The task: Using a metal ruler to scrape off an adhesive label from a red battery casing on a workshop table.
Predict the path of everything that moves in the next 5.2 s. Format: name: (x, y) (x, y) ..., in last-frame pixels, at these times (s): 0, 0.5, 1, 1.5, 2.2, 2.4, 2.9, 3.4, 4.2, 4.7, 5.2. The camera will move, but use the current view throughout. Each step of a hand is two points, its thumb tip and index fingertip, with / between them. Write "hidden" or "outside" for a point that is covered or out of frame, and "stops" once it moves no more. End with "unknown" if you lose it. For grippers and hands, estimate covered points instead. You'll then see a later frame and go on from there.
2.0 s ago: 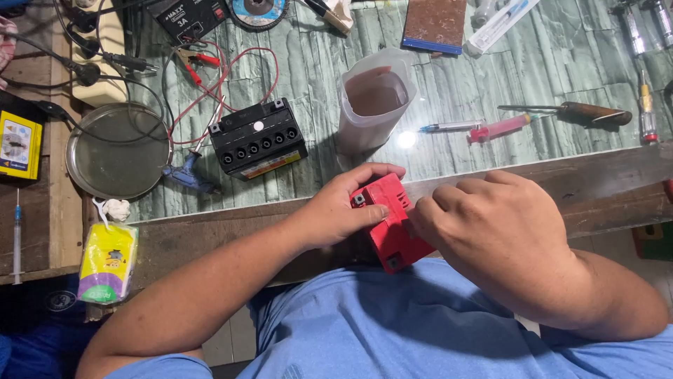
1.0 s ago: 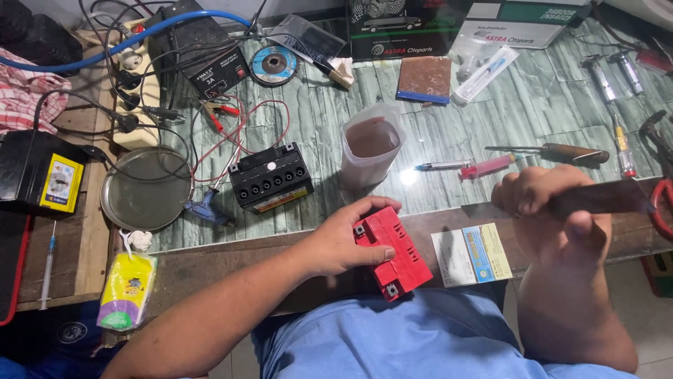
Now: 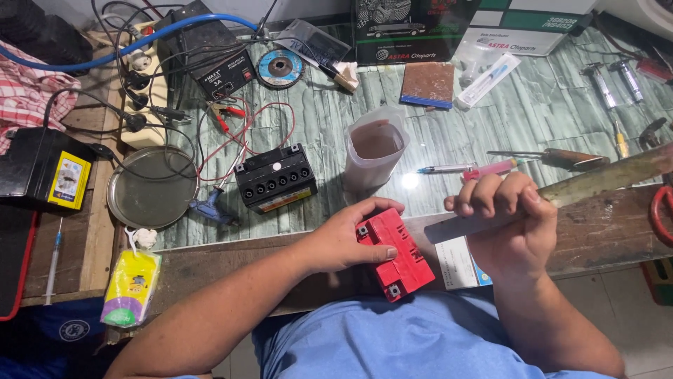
long stained metal ruler: (557, 195) (513, 202) (509, 199) (512, 195) (520, 206) (532, 214) (528, 200) (531, 211) (542, 308) (521, 336) (506, 338)
left hand: (393, 258)/(399, 213) (395, 261)/(399, 213) (401, 262)/(399, 214) (400, 263)/(399, 216) (400, 261)/(399, 215) (400, 260)/(399, 215) (388, 239)/(399, 213) stops
right hand: (528, 192)/(511, 216) (479, 203)/(458, 219) (425, 237)/(420, 234) (424, 239)/(419, 239) (418, 248)/(419, 248) (415, 249)/(424, 257) (417, 247)/(417, 247) (419, 247)/(427, 257) (428, 265)/(428, 260) (431, 280)/(443, 279) (429, 280)/(437, 278)

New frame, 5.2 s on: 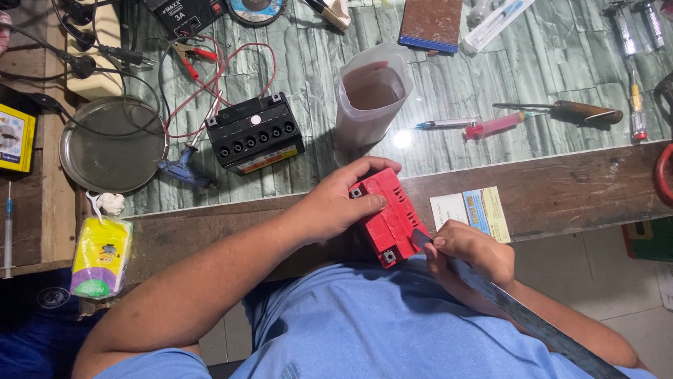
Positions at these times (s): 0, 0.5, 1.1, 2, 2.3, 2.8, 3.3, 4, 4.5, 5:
long stained metal ruler: (508, 305) (538, 273) (522, 245) (511, 243) (512, 245) (504, 247) (499, 243) (506, 241) (503, 240) (503, 232)
left hand: (380, 201)/(398, 172) (383, 202)/(396, 170) (383, 202)/(395, 172) (405, 258)/(417, 221) (408, 284)/(426, 239) (407, 275)/(420, 241) (407, 276)/(422, 240) (391, 262)/(408, 192) (390, 220)/(398, 167) (382, 194)/(392, 165)
right hand: (428, 246)/(436, 244) (431, 231)/(435, 230) (431, 231)/(434, 225) (440, 224)/(437, 237) (439, 227)/(438, 245) (440, 324)/(485, 311) (452, 268)/(427, 215) (448, 243)/(463, 237) (458, 247)/(461, 234) (457, 251)/(470, 237)

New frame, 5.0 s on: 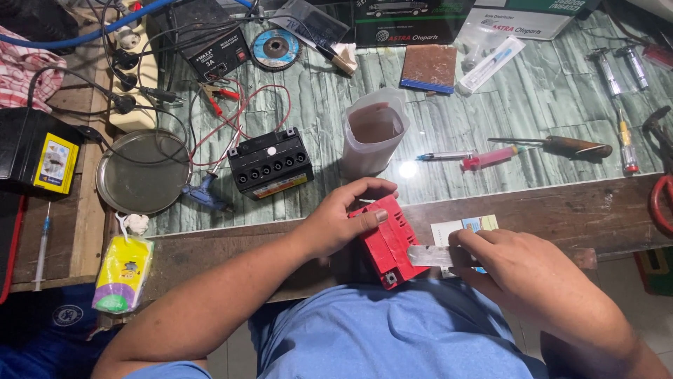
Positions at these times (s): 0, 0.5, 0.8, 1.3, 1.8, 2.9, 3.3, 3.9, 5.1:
long stained metal ruler: (501, 257) (500, 236) (493, 238) (504, 222) (513, 202) (494, 210) (496, 207) (466, 223) (496, 198)
left hand: (384, 217)/(394, 191) (384, 201)/(400, 199) stops
right hand: (458, 275)/(470, 262) (442, 229)/(465, 249) (440, 229)/(453, 247) (433, 221)/(463, 241) (420, 217)/(462, 241) (424, 215)/(453, 234) (422, 212)/(452, 235) (422, 215)/(443, 246) (417, 199)/(450, 226)

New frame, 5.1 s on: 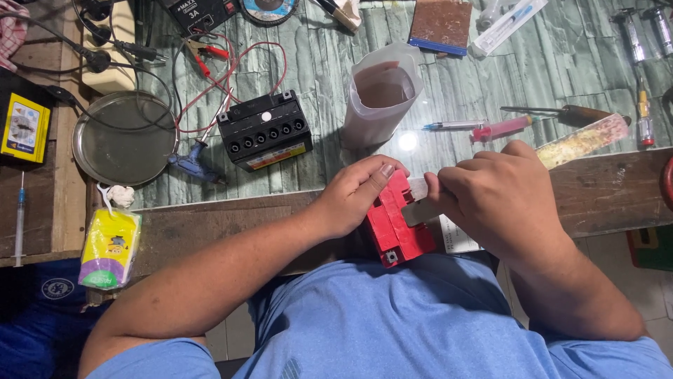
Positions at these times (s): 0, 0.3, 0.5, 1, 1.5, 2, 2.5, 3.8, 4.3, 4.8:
long stained metal ruler: (513, 172) (524, 172) (512, 174) (474, 195) (514, 173) (514, 166) (488, 181) (468, 194) (489, 198) (512, 198)
left hand: (390, 168)/(405, 177) (389, 168)/(405, 176) (389, 168)/(405, 177) (387, 162)/(407, 173) (389, 170)/(407, 177) (390, 170)/(408, 177) (384, 160)/(407, 172) (377, 163)/(407, 176) (390, 174)/(409, 183) (383, 166)/(410, 181)
right hand: (426, 172)/(460, 201) (425, 172)/(460, 206) (424, 176)/(457, 209) (423, 181)/(441, 214) (424, 175)/(458, 204) (423, 168)/(458, 198) (424, 176)/(442, 199) (425, 182)/(436, 204) (425, 222)/(435, 203) (427, 219)/(432, 199)

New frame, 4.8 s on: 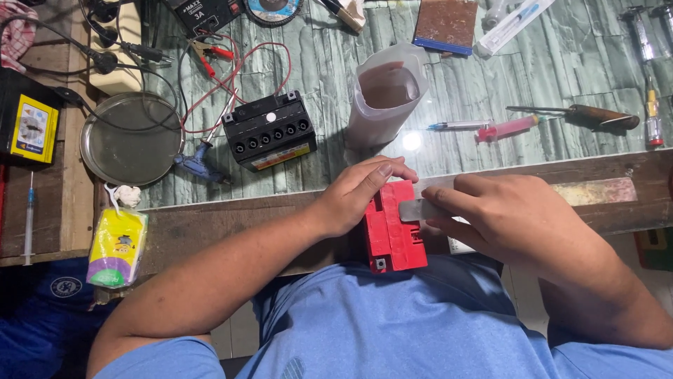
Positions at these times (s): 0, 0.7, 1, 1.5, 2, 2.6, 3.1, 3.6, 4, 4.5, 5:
long stained metal ruler: (517, 200) (535, 187) (539, 186) (473, 207) (517, 182) (520, 168) (471, 178) (517, 157) (514, 152) (464, 167) (521, 167)
right hand: (431, 220)/(437, 200) (452, 215)/(417, 197) (453, 213)/(411, 194) (424, 214)/(409, 200) (429, 220)/(420, 196) (428, 205)/(419, 190) (422, 201)/(411, 195) (424, 203)/(405, 186) (427, 189)/(401, 182) (417, 195)/(403, 187) (433, 201)/(406, 180)

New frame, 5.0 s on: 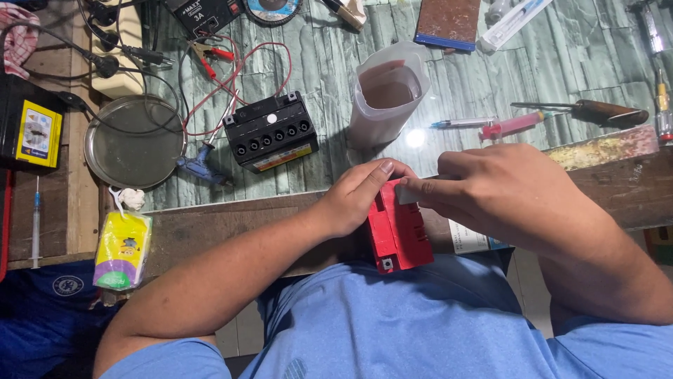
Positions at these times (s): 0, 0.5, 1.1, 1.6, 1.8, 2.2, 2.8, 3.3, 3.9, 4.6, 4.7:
long stained metal ruler: (526, 165) (521, 180) (484, 196) (516, 200) (519, 200) (484, 200) (518, 205) (484, 217) (516, 214) (488, 222) (494, 221)
right hand: (436, 200)/(409, 179) (434, 220)/(409, 202) (430, 220)/(413, 202) (436, 235)/(417, 209) (438, 237)/(416, 209) (431, 229)/(413, 212) (438, 239)/(416, 216) (435, 244)/(420, 229) (439, 255)/(425, 227) (439, 252)/(421, 237) (437, 253)/(425, 235)

